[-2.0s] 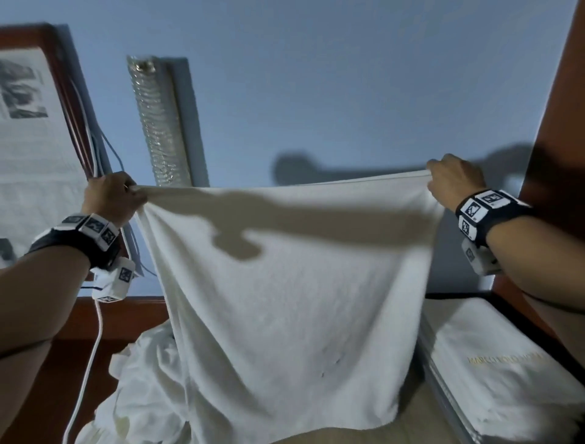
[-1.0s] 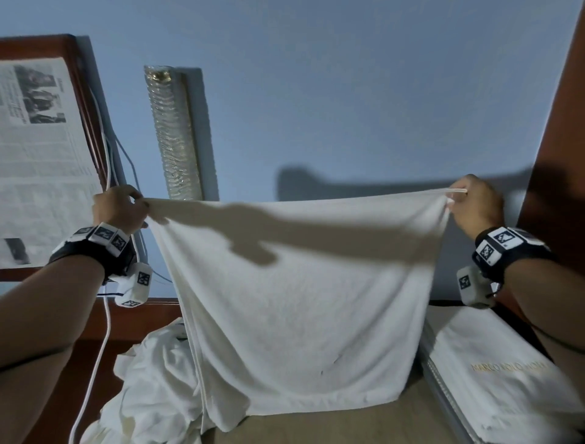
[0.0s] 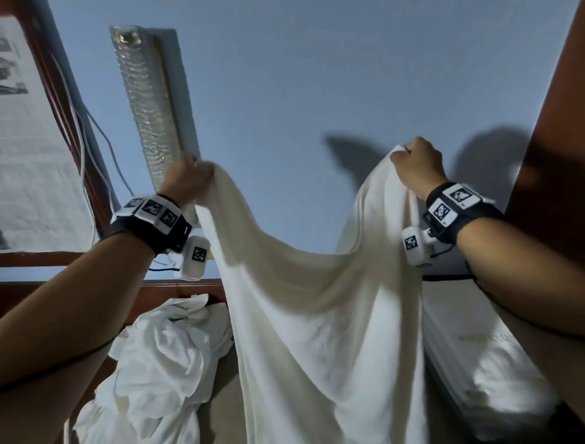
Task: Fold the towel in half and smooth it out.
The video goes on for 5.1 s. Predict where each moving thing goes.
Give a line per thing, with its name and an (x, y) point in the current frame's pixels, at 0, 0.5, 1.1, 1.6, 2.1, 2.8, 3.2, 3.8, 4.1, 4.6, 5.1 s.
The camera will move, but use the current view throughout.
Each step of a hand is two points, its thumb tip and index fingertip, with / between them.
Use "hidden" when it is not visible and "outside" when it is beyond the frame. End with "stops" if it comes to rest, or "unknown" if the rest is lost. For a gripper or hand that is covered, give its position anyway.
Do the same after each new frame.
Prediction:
white towel with gold hotel lettering: (324, 334) (313, 340) (306, 318) (295, 324) (278, 321) (253, 350) (233, 369) outside outside outside (303, 394)
left hand: (212, 165)/(206, 172) (270, 198)/(263, 205) (271, 181)/(275, 181) (281, 193)/(279, 185) (225, 186)/(230, 176) (159, 206)/(169, 196) (118, 194)/(113, 188) (21, 285)/(7, 276) (90, 421)/(74, 418) (226, 365)/(233, 360) (251, 327)/(256, 326)
right hand: (397, 152)/(402, 164) (344, 205)/(335, 203) (284, 176)/(279, 173) (287, 190)/(304, 179) (366, 304)/(358, 293) (348, 263)/(366, 242) (347, 224)/(385, 218) (406, 318)/(461, 297) (419, 439)/(458, 389) (359, 370)/(364, 375) (338, 327)/(344, 327)

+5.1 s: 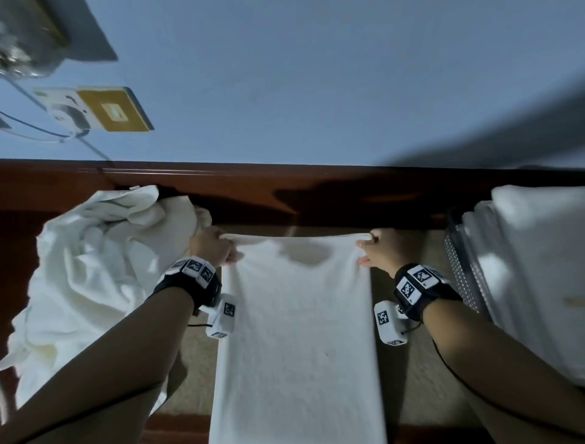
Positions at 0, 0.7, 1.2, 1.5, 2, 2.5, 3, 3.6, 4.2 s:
white towel with gold hotel lettering: (298, 339) (298, 322) (302, 333) (299, 327) (299, 336) (297, 352) (298, 348) (297, 407) outside
left hand: (224, 244)/(231, 243) (283, 270)/(282, 242) (257, 258)/(251, 241) (289, 342)/(291, 312) (265, 400)/(262, 362) (218, 434)/(209, 415) outside outside outside
right hand: (356, 247)/(364, 244) (311, 279)/(313, 253) (337, 255)/(347, 235) (305, 350)/(306, 314) (314, 411)/(320, 369) (360, 441)/(374, 415) outside outside outside

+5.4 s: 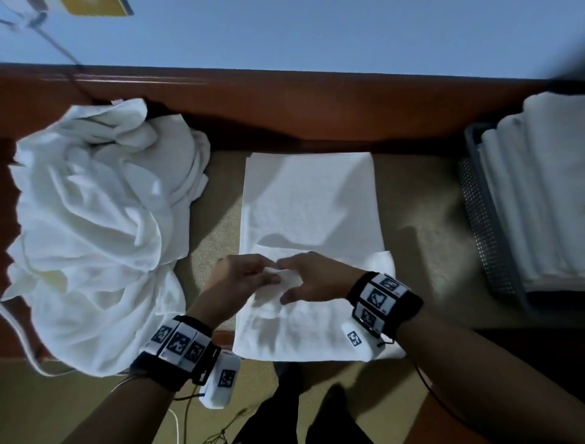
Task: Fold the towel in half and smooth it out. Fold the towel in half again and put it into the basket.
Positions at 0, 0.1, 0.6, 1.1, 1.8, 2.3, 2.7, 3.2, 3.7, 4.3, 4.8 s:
white towel with gold hotel lettering: (313, 252) (313, 252) (316, 257) (316, 257) (312, 253) (313, 255) (315, 257) (316, 255) (314, 256) (320, 269) (333, 284)
left hand: (276, 279)/(277, 274) (267, 275)/(266, 272) (265, 253)/(262, 252) (282, 249)/(277, 249) (251, 253)/(235, 247) (254, 295)/(245, 299) (250, 273)/(239, 275) (266, 275)/(251, 249) (285, 359)/(286, 304) (242, 355)/(272, 319) (245, 294)/(242, 292)
right hand: (281, 302)/(277, 284) (298, 299)/(309, 294) (382, 270)/(402, 279) (394, 280)/(400, 285) (367, 243)/(378, 249) (386, 298)/(382, 305) (380, 270)/(388, 274) (373, 267)/(389, 253) (334, 367)/(328, 310) (407, 347)/(379, 318) (418, 296)/(416, 284)

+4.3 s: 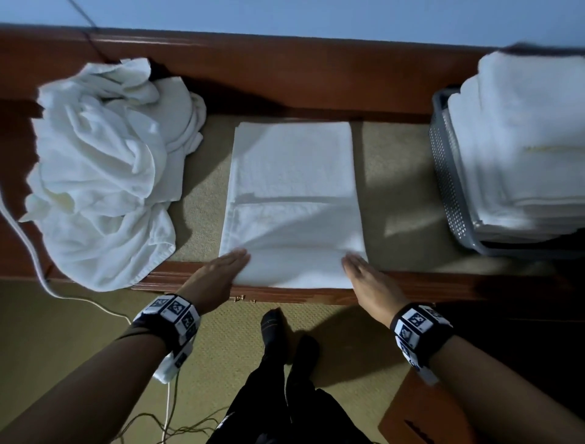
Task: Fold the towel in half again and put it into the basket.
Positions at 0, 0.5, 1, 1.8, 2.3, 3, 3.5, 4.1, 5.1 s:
white towel with gold hotel lettering: (293, 207) (297, 198) (295, 170) (291, 164) (292, 163) (292, 164) (296, 161) (390, 67) outside
left hand: (220, 277)/(249, 249) (221, 209)/(219, 210) (244, 158)/(239, 164) (238, 144)/(233, 152) (270, 191)/(265, 170) (252, 164)/(243, 147) (256, 188)/(246, 159) (345, 101)/(342, 60) outside
right hand: (369, 279)/(345, 254) (371, 218)/(370, 209) (350, 168)/(357, 174) (352, 148)/(359, 156) (306, 203)/(314, 179) (330, 166)/(341, 146) (334, 179)/(350, 196) (414, 123)/(426, 91) outside

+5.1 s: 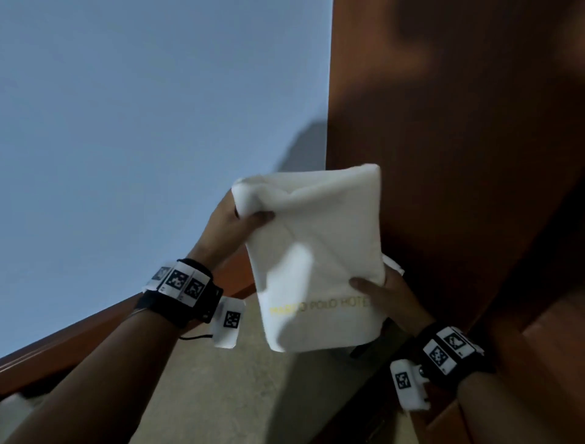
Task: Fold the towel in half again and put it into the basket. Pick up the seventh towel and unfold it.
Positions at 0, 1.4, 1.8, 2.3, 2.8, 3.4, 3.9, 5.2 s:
white towel with gold hotel lettering: (315, 258) (334, 254) (331, 256) (335, 256) (335, 256) (331, 241) stops
left hand: (274, 212)/(266, 191) (346, 277)/(338, 281) (298, 233)/(295, 249) (284, 235)/(270, 228) (302, 256)/(291, 247) outside outside outside
right hand: (348, 279)/(354, 261) (376, 252)/(380, 253) (359, 250)/(366, 232) (348, 303)/(334, 281) (368, 295)/(362, 273) (257, 371)/(258, 352) outside outside

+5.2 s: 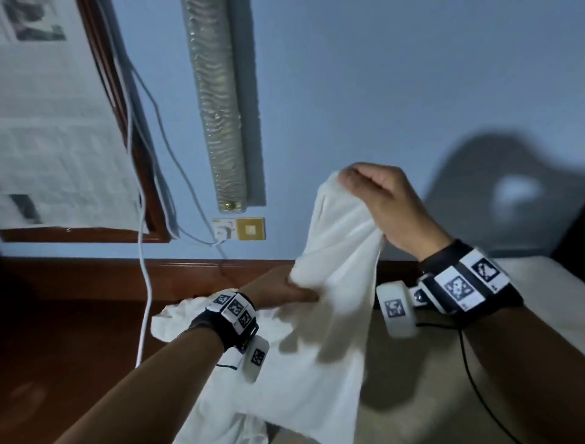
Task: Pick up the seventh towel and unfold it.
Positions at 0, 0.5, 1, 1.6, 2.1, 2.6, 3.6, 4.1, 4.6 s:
white towel: (324, 316) (393, 306) (506, 369) (451, 384) (478, 416) (411, 397) (433, 422) outside (438, 379)
left hand: (313, 298)/(314, 281) (454, 243)/(437, 218) (492, 326)/(473, 325) (408, 315)/(391, 295) (502, 290)/(450, 297) (292, 231)/(271, 262) (355, 312)/(357, 325) (519, 334)/(502, 309) (338, 366)/(321, 353)
right hand: (343, 174)/(342, 195) (506, 183)/(489, 188) (552, 229)/(545, 229) (574, 231)/outside (540, 298)/(533, 271) (547, 356)/(560, 361) (539, 256)/(558, 282) (513, 309)/(543, 313) outside

